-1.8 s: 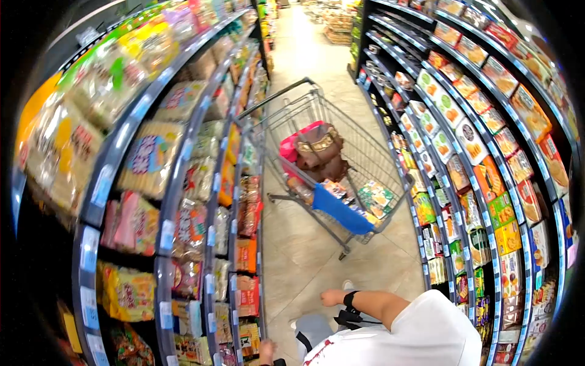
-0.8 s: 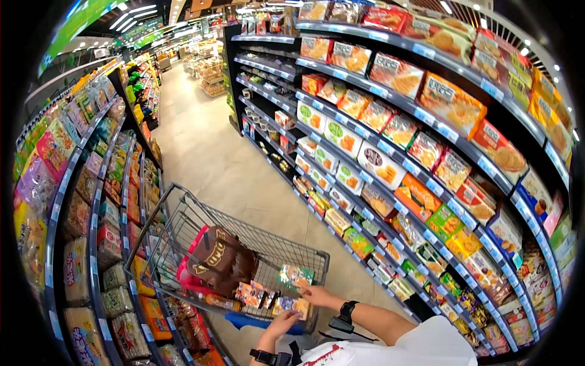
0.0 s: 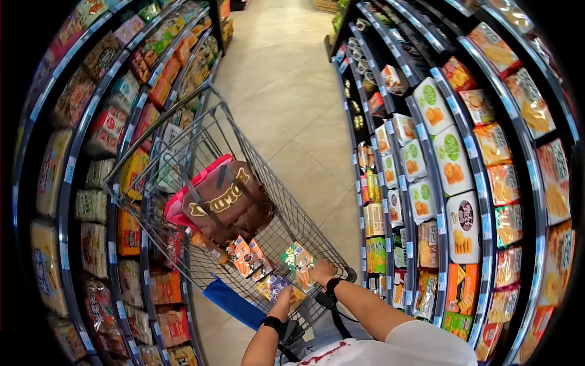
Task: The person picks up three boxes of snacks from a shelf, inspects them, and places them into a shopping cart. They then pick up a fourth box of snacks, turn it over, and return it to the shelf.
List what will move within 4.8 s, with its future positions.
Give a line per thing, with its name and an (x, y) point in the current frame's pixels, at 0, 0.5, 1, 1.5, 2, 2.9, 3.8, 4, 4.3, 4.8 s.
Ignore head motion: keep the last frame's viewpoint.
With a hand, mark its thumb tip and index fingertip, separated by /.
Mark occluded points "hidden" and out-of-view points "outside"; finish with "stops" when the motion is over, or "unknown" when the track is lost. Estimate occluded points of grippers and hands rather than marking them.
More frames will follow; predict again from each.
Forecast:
green snack box: (297, 258) (299, 260) (274, 254) (226, 364) hidden hidden hidden hidden hidden hidden
left hand: (290, 285)/(293, 288) (301, 275)/(305, 279) (277, 289)/(260, 269) outside unknown
right hand: (307, 270)/(321, 259) (305, 271)/(315, 264) (290, 257)/(289, 240) outside unknown

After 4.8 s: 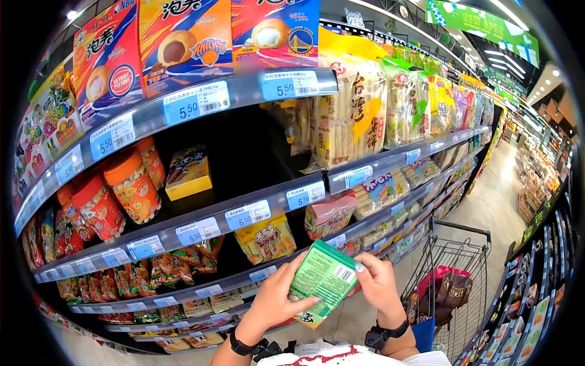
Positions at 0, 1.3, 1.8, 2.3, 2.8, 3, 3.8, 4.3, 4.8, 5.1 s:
green snack box: (323, 283) (268, 185) (242, 157) (241, 161) (241, 167) (239, 167) (236, 159) stops
left hand: (320, 300)/(307, 253) (270, 245)/(231, 188) (228, 179)/(211, 160) (226, 179)/(210, 161) (226, 182)/(211, 162) (231, 179)/(211, 166) (231, 177)/(213, 156) (228, 177)/(209, 151) outside outside
right hand: (353, 266)/(347, 267) (292, 221)/(298, 181) (264, 170)/(259, 144) (262, 169)/(254, 146) (262, 171)/(249, 152) (262, 168)/(251, 153) (258, 169)/(249, 155) (255, 230)/(239, 215) unknown

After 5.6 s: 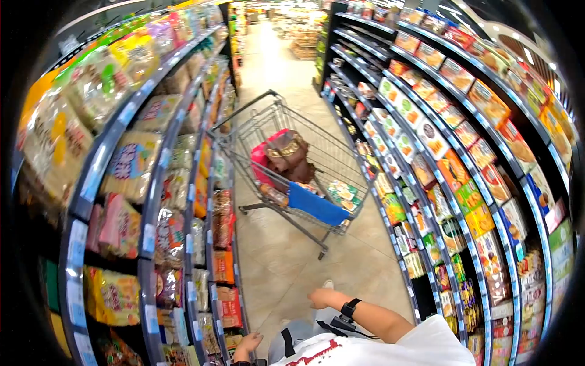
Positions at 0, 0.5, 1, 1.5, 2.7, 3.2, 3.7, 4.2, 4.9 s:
orange and black snack box: (309, 188) (309, 188) (309, 188) (309, 188) (305, 194) (317, 175) (339, 149) (331, 170) (211, 238)
left hand: (263, 336)/(257, 333) (294, 280)/(287, 277) (339, 210)/(339, 206) (303, 172)/(300, 175) (299, 190)/(298, 192) (313, 170)/(313, 176) (335, 157)/(333, 142) (333, 179)/(325, 162) (226, 255)/(189, 239)
right hand: (311, 308)/(311, 300) (331, 269)/(328, 264) (359, 211)/(355, 210) (333, 191)/(330, 195) (311, 190)/(318, 202) (325, 168)/(323, 168) (351, 146)/(344, 146) (349, 167)/(337, 162) (237, 235)/(211, 218)

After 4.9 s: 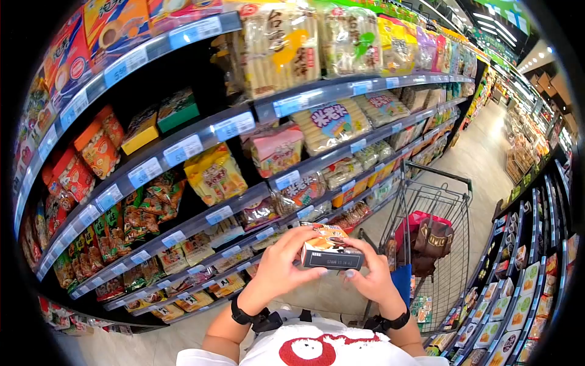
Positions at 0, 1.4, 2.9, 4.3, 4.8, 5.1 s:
orange and black snack box: (329, 248) (227, 166) (213, 91) (208, 93) stops
left hand: (323, 271)/(317, 233) (231, 236)/(187, 165) (203, 113)/(181, 89) (197, 113)/(183, 98) stops
right hand: (345, 271)/(346, 240) (240, 215)/(237, 164) (226, 100)/(227, 78) (213, 101)/(203, 89) (206, 100)/(201, 95) (206, 100)/(202, 94)

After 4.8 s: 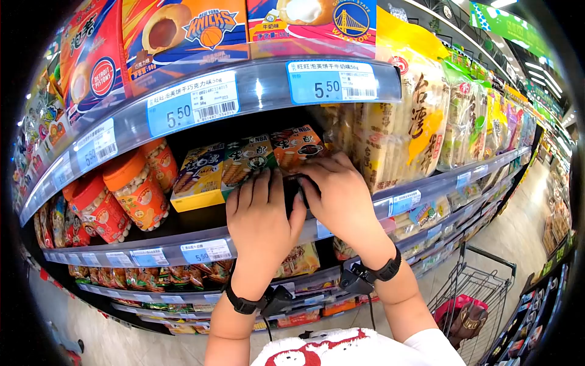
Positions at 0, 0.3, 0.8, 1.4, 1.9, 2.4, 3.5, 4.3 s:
green snack box: (248, 162) (247, 162) (249, 158) (248, 161) (254, 172) stops
left hand: (296, 199)/(276, 173) (295, 199)/(276, 171) (290, 199)/(277, 173) (293, 197)/(277, 170) (321, 334)/(324, 325) (286, 348)/(284, 352) outside outside
right hand: (310, 180)/(303, 169) (310, 180)/(304, 167) (308, 185)/(311, 177) (313, 193)/(314, 175) (348, 310)/(350, 303) outside outside outside

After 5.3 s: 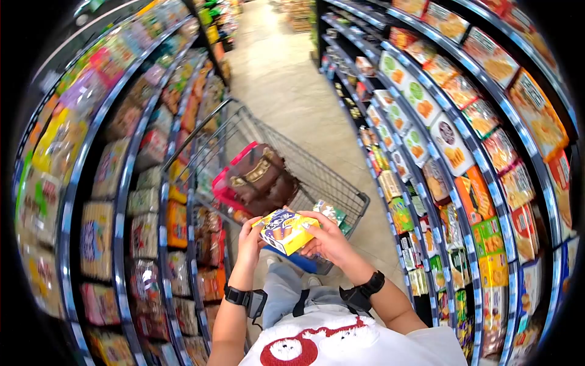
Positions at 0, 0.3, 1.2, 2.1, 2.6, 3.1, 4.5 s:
yellow and purple snack box: (287, 231) (245, 278) outside hidden hidden hidden hidden
left hand: (260, 224)/(261, 217) (222, 270)/(227, 263) outside unknown
right hand: (308, 227)/(301, 216) (261, 269)/(244, 268) outside unknown

